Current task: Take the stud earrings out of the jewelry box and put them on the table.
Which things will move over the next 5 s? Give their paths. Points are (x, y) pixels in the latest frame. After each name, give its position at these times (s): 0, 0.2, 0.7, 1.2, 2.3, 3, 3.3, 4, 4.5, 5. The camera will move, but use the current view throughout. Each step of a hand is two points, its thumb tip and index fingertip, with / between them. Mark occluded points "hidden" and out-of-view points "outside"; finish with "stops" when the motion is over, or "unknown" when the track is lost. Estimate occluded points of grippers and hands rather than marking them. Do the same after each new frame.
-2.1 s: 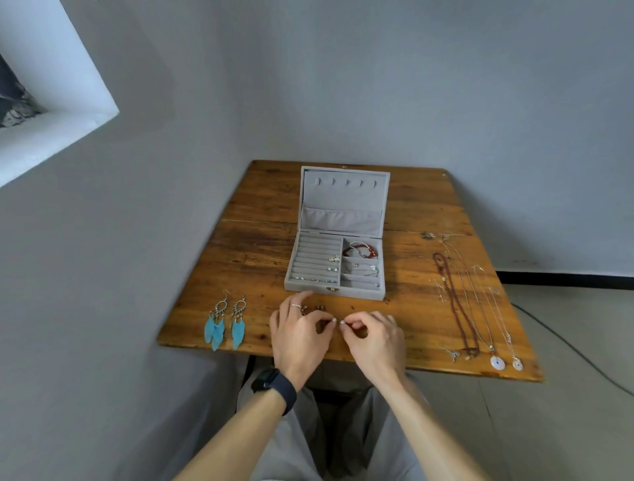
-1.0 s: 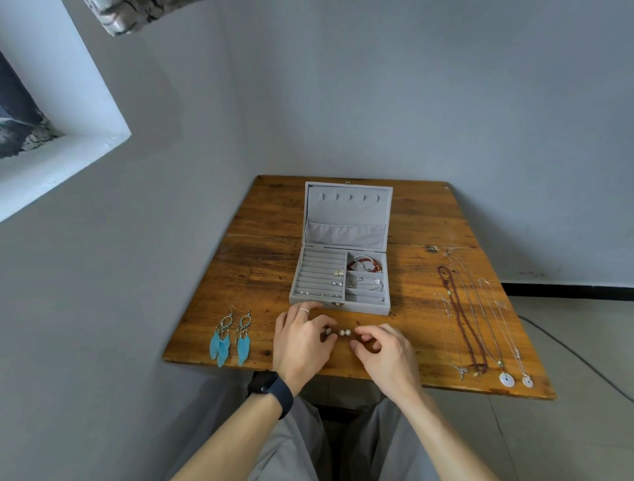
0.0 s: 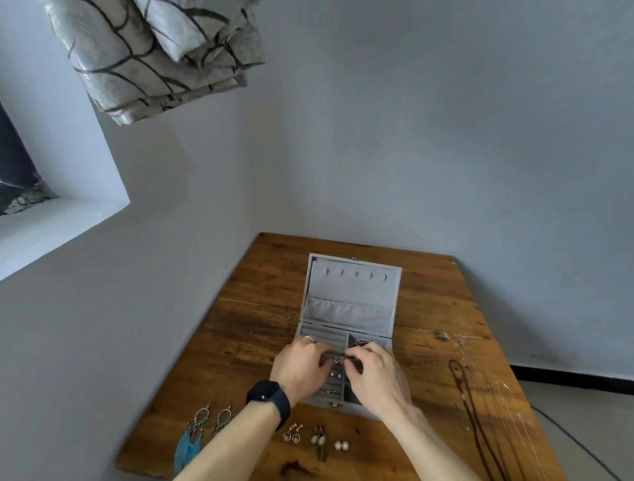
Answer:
ornate gold stud earring: (337, 356) (337, 355) (327, 355) (357, 437) (362, 447) (367, 451) stops
ornate gold stud earring: (341, 356) (341, 354) (346, 357) (379, 448) (374, 453) stops
silver ball stud earring: (333, 375) (333, 375) (333, 375) (333, 375) (333, 375) (333, 375) (333, 375) (333, 373) (319, 372) (283, 449)
silver ball stud earring: (339, 376) (339, 376) (339, 376) (339, 376) (339, 376) (339, 376) (339, 376) (341, 375) (339, 374) (305, 451)
left hand: (333, 352)/(336, 340) (337, 350)/(343, 343) (328, 355)/(328, 352) (358, 432)/(354, 426) (363, 446)/(363, 426) (365, 446)/(367, 429) (344, 435)/(348, 417) (333, 368)/(335, 357) (318, 367)/(319, 364) (280, 448)/(282, 444)
right hand: (346, 355)/(344, 346) (342, 353)/(340, 340) (348, 356)/(345, 354) (381, 452)/(379, 441) (378, 456)/(380, 440) (378, 463)/(381, 450) (380, 467)/(382, 449) (344, 370)/(342, 359) (340, 368)/(336, 369) (305, 461)/(303, 458)

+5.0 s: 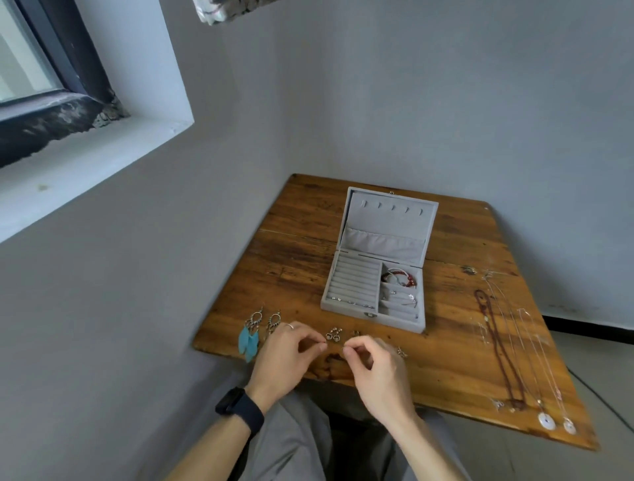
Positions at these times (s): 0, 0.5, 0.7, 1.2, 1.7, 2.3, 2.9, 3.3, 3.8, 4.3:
silver ball stud earring: (326, 344) (324, 358) stops
silver ball stud earring: (345, 347) (333, 359) stops
small crystal stud earring: hidden hidden hidden hidden hidden hidden hidden hidden (338, 294) (354, 285)
left hand: (325, 341)/(326, 339) (322, 357)/(322, 350) (322, 359)/(322, 351) (323, 361)/(322, 352) (324, 360)/(322, 356) (322, 359)/(321, 352) (322, 309)/(326, 298) (338, 291)/(337, 287) (324, 288)/(326, 288) (333, 289)/(335, 285)
right hand: (346, 352)/(344, 350) (336, 361)/(338, 356) (334, 362)/(336, 354) (335, 366)/(336, 356) (334, 365)/(336, 359) (335, 371)/(339, 361) (354, 325)/(352, 314) (343, 294)/(342, 286) (348, 295)/(343, 289) (359, 281)/(355, 280)

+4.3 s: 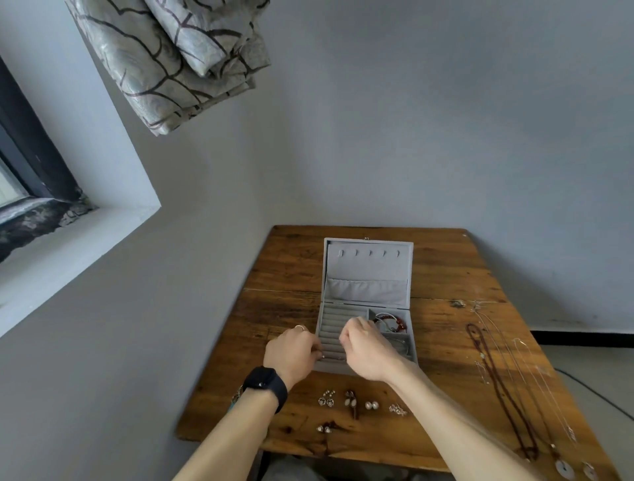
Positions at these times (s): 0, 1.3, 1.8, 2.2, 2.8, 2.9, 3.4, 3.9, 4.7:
small crystal stud earring: (321, 354) (341, 409) (347, 432) stops
small crystal stud earring: (342, 340) (391, 437) (356, 437) stops
left hand: (322, 346)/(323, 341) (341, 408)/(340, 407) (342, 436)/(340, 431) (344, 437)/(343, 430) (344, 435)/(342, 424) (345, 435)/(343, 424) (345, 435)/(347, 429) (340, 434)/(341, 425) (337, 351)/(340, 341)
right hand: (346, 335)/(343, 334) (395, 439)/(393, 438) (359, 439)/(357, 435) (356, 440)/(352, 430) (359, 439)/(360, 432) (359, 439)/(358, 431) (359, 437)/(359, 427) (359, 441)/(360, 425) (356, 353)/(350, 343)

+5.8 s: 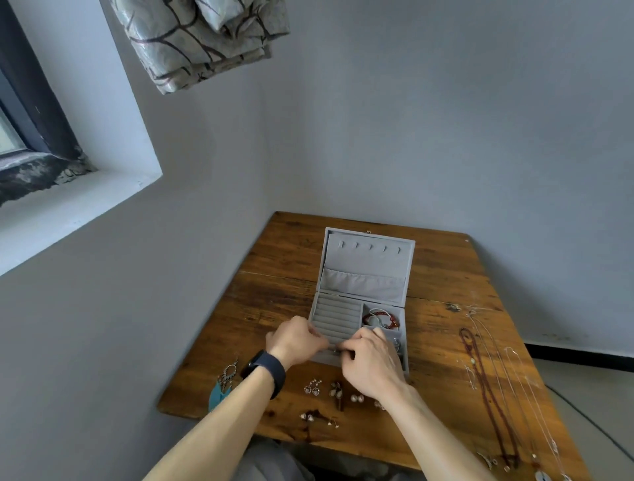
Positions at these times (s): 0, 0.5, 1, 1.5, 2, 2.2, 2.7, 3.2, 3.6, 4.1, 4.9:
tiny gold stud earring: (328, 344) (283, 390) (308, 420) (351, 427) (354, 433) stops
tiny gold stud earring: (340, 347) (334, 348) (345, 349) (363, 431) stops
tiny silver stud earring: hidden hidden hidden hidden (353, 359) (353, 359) (353, 359) (353, 359) (353, 359) (349, 353) (408, 408)
left hand: (329, 339)/(320, 343) (281, 387)/(284, 391) (307, 419)/(306, 422) (350, 424)/(350, 422) (352, 432)/(350, 426) (351, 431)/(349, 425) (351, 430)/(351, 423) (343, 408)/(343, 398) (333, 352)/(329, 324) (330, 350)/(326, 324) (343, 341)/(337, 338)
right hand: (343, 346)/(336, 337) (332, 343)/(336, 339) (346, 349)/(344, 350) (368, 435)/(368, 433) (365, 437)/(369, 432) (366, 441)/(369, 434) (365, 443)/(370, 436) (370, 441)/(369, 426) (353, 355)/(353, 341) (349, 348)/(350, 349) (410, 410)/(407, 413)

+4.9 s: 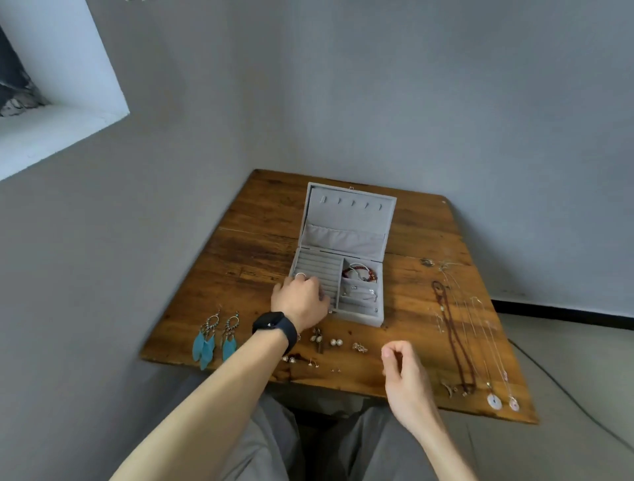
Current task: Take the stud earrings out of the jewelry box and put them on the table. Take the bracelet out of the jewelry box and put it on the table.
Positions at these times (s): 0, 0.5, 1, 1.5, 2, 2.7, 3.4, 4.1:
tiny silver stud earring: hidden hidden (343, 316) (354, 373) stops
tiny silver stud earring: (384, 350) (397, 359) (385, 364) (370, 375) (370, 376) (365, 376) stops
left hand: (325, 293)/(319, 291) (325, 293)/(315, 280) (345, 312)/(342, 311) (352, 371)/(346, 371) (351, 373)/(347, 366) (358, 375)/(357, 372) (337, 314)/(338, 292) (334, 278)/(335, 256)
right hand: (385, 352)/(382, 355) (400, 360)/(395, 364) (389, 367)/(386, 369) (375, 377)/(371, 377) (372, 381)/(373, 371) (367, 381)/(369, 372) (380, 356)/(379, 340) (367, 269)/(371, 269)

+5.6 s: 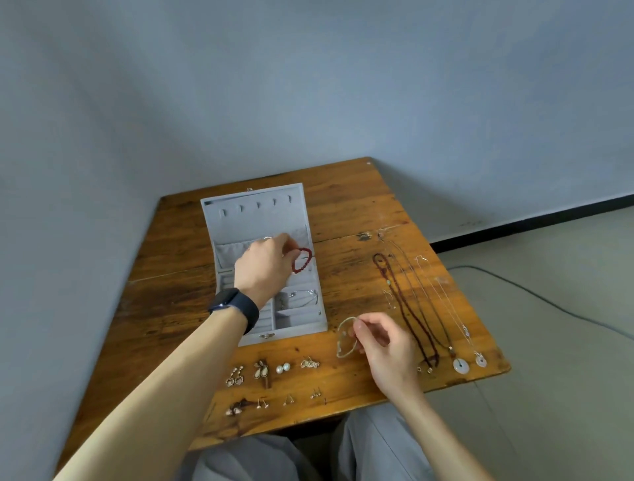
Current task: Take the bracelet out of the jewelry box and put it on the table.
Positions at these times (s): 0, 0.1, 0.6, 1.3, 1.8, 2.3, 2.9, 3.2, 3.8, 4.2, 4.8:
red bracelet: (301, 260) (320, 254) (349, 264) (341, 263) stops
silver bangle bracelet: (347, 336) (346, 335) (344, 337) (343, 324) (347, 287) (350, 291) stops
thin silver chain bracelet: (298, 299) (298, 299) (298, 299) (298, 299) (298, 299) (298, 299) (298, 299) (291, 296) (310, 287) (328, 301) (344, 323)
left hand: (296, 246)/(293, 245) (309, 240)/(308, 239) (339, 248)/(333, 250) (296, 283)/(295, 261) (270, 306)/(263, 282) (268, 306)/(261, 282) (267, 305)/(260, 279) (269, 304)/(258, 279) (269, 305)/(260, 280) (317, 302)/(306, 265) (329, 326)/(330, 329)
right hand: (358, 324)/(355, 322) (355, 322)/(353, 320) (351, 323)/(353, 323) (353, 313)/(351, 309) (354, 271)/(354, 272) (355, 277)/(364, 276) (294, 286)/(289, 283) (288, 289)/(278, 289) (312, 272)/(310, 271) (324, 287)/(324, 285) (354, 300)/(350, 297)

